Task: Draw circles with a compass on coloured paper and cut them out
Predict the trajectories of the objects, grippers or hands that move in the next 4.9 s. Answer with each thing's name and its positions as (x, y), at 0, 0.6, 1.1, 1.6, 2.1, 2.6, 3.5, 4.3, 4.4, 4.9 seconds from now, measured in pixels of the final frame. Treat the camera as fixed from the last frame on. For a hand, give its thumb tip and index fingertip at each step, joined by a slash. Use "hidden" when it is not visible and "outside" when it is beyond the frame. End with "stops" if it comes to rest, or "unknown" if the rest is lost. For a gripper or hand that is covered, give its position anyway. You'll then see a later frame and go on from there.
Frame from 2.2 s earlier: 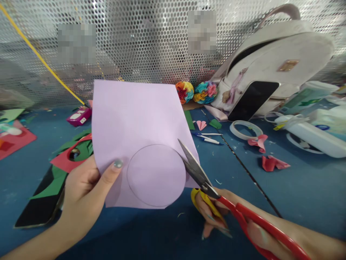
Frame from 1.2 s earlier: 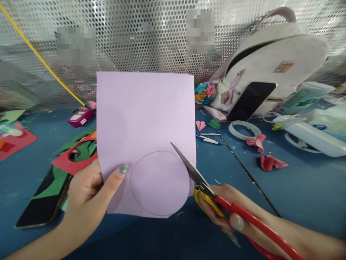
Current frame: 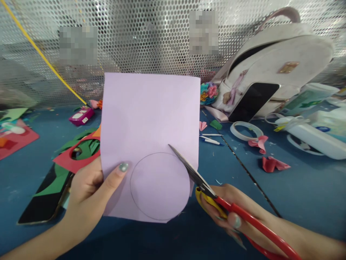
lilac paper sheet with drawn circle: (150, 144) (150, 148) (153, 138) (159, 139) (160, 141) (159, 142) (163, 138) (165, 140) (164, 141) (173, 149)
scissors with red and yellow handles: (214, 197) (213, 199) (211, 196) (219, 201) (221, 205) (218, 203) (218, 205) (216, 206) (215, 206) (219, 217)
left hand: (123, 165)/(122, 180) (121, 162)/(125, 161) (126, 156)/(134, 148) (128, 161)/(133, 166) (125, 166)/(126, 179) (123, 167)/(130, 181) (121, 166)/(132, 166) (122, 162)/(128, 163) (122, 161)/(123, 168) (128, 174)/(129, 182)
right hand: (237, 224)/(221, 220) (230, 224)/(221, 219) (227, 222)/(222, 217) (257, 243)/(223, 225) (253, 252)/(228, 227) (247, 245)/(225, 222) (241, 243)/(231, 222) (232, 241)/(228, 222) (237, 247)/(229, 225) outside/(230, 244)

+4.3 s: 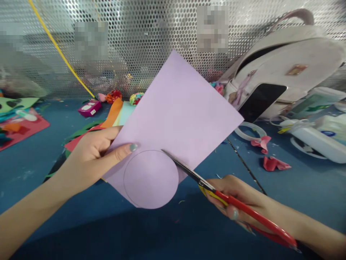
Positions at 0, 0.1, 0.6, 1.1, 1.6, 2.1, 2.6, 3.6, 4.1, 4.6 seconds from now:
lilac paper sheet with drawn circle: (172, 129) (171, 130) (180, 135) (188, 146) (187, 147) (186, 151) (186, 156) (180, 168) (177, 172) (176, 172)
scissors with red and yellow handles: (216, 192) (215, 191) (219, 197) (224, 212) (223, 214) (222, 214) (220, 212) (215, 215) stops
left hand: (132, 146)/(137, 147) (132, 145)/(132, 152) (138, 156)/(138, 162) (142, 164)/(145, 168) (141, 164)/(145, 165) (145, 169)/(148, 162) (143, 170)/(140, 171) (138, 175)/(141, 173) (131, 181)/(125, 162) (137, 176)/(136, 164)
right hand: (230, 217)/(226, 208) (233, 221)/(227, 211) (270, 243)/(227, 223) outside/(232, 235) outside/(231, 236) outside/(232, 233) (246, 255)/(232, 230) (228, 252)/(221, 231) (226, 256)/(225, 233) (224, 252)/(224, 233)

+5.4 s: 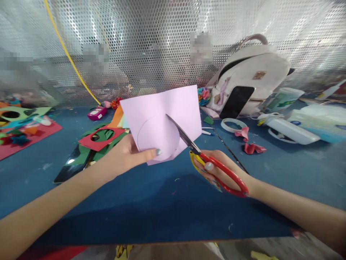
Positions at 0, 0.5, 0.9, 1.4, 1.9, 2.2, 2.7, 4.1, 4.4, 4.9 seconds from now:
lilac paper sheet with drawn circle: (162, 123) (162, 119) (159, 126) (153, 132) (159, 141) (161, 145) (151, 133) (164, 152) stops
scissors with red and yellow handles: (202, 155) (205, 159) (203, 167) (202, 167) (213, 171) (214, 172) (215, 160) (211, 166) stops
left hand: (164, 155)/(163, 134) (169, 153)/(182, 161) (170, 156)/(183, 162) (173, 155)/(189, 171) (170, 161)/(173, 187) (170, 162)/(180, 187) (161, 146)/(164, 171) (172, 166)/(185, 178) (173, 166)/(185, 182) (172, 167)/(186, 182)
right hand: (204, 163)/(206, 172) (212, 168)/(203, 173) (203, 181)/(206, 180) (204, 180)/(203, 180) (247, 190)/(213, 191) (248, 197)/(212, 192) (239, 171)/(210, 185) (231, 184)/(211, 186) (230, 185)/(212, 184) (223, 183)/(214, 183)

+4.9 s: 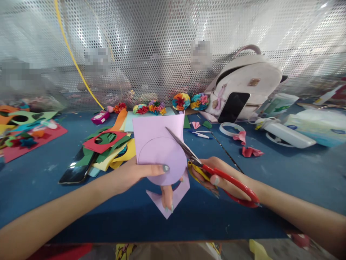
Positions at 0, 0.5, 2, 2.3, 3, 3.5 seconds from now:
left hand: (169, 167)/(181, 180) (167, 167)/(177, 173) (171, 168)/(180, 190) (171, 168)/(180, 185) (166, 170)/(175, 184) (165, 171)/(171, 192)
right hand: (215, 181)/(209, 183) (223, 184)/(204, 186) (227, 185)/(209, 190) (223, 184)/(209, 187) (217, 182)/(213, 185) (212, 181)/(211, 184)

